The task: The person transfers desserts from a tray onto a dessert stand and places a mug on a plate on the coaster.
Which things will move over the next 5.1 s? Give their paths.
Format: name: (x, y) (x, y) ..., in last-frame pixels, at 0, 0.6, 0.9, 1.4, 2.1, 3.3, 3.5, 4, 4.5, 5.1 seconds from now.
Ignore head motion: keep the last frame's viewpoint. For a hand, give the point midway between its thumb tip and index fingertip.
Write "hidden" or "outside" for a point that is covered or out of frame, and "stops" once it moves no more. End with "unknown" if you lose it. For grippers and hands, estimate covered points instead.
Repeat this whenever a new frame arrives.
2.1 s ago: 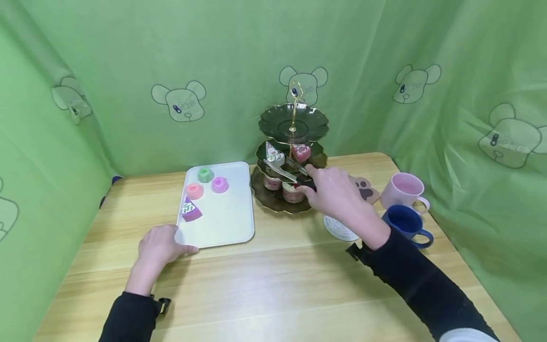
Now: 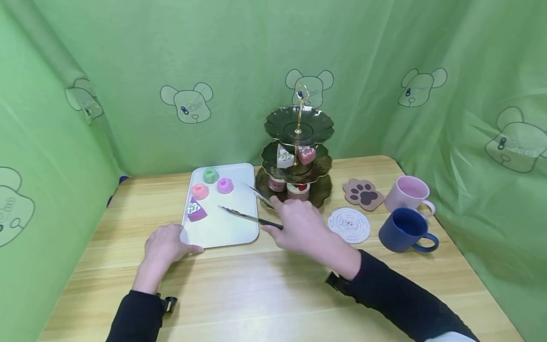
metal tongs with black handle: (259, 209) (227, 221) (218, 223) (213, 221) (231, 219) (323, 183) (326, 182) (321, 180) (320, 179) (325, 180)
purple cake slice: (197, 211) (197, 211) (197, 211) (195, 211) (212, 209) (299, 165) (303, 164) (302, 165) stops
right hand: (268, 212) (237, 224) (228, 226) (223, 227) (240, 225) (333, 193) (336, 194) (333, 192) (332, 191) (340, 197)

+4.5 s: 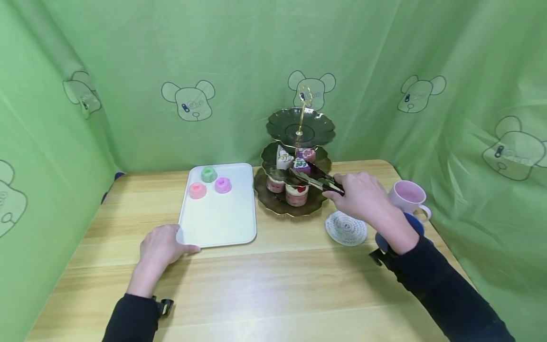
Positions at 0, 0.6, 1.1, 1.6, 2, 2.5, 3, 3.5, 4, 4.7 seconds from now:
metal tongs with black handle: (320, 181) (327, 182) (301, 203) (250, 208) (237, 199) (234, 195) (237, 197) (246, 196) (292, 166) (342, 145)
lilac mini bundt cake: (223, 185) (223, 185) (223, 185) (223, 185) (223, 185) (221, 186) (223, 188) (222, 184) (257, 143) (315, 127)
right hand: (332, 193) (340, 199) (306, 205) (258, 213) (245, 203) (244, 203) (248, 204) (257, 204) (302, 171) (352, 151)

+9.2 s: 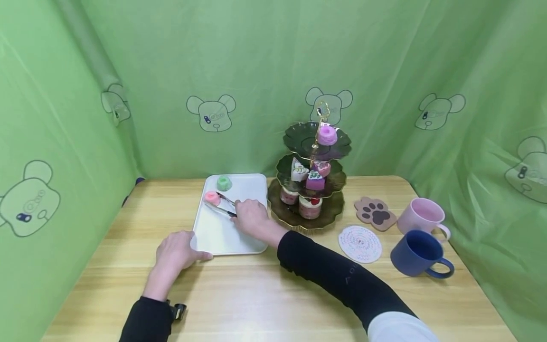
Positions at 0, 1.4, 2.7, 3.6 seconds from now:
metal tongs with black handle: (228, 207) (298, 162) (318, 146) (317, 143)
pink mini bundt cake: (212, 199) (270, 142) (301, 133) (302, 135)
right hand: (238, 214) (305, 168) (331, 160) (328, 157)

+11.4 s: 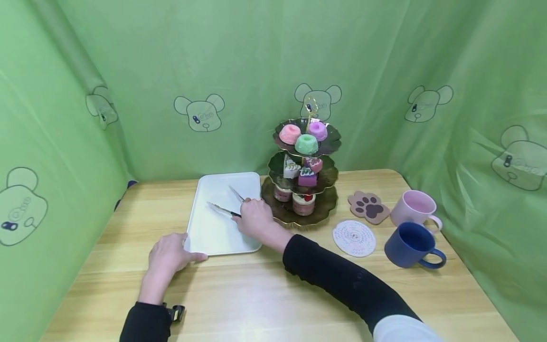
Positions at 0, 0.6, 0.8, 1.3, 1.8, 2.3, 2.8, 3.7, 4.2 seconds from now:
metal tongs with black handle: (233, 206) (228, 205) (227, 205) (227, 207) (236, 210) (243, 211) stops
round white woven coaster: (354, 238) (354, 238) (354, 238) (354, 238) (354, 238) (354, 238) (361, 234) (307, 250) (288, 253)
left hand: (199, 244) (199, 244) (199, 244) (201, 246) (202, 252) (220, 227) (272, 224) (262, 226) (256, 223)
right hand: (243, 213) (237, 217) (236, 219) (235, 221) (247, 217) (325, 223) (349, 246) (300, 264) (283, 269)

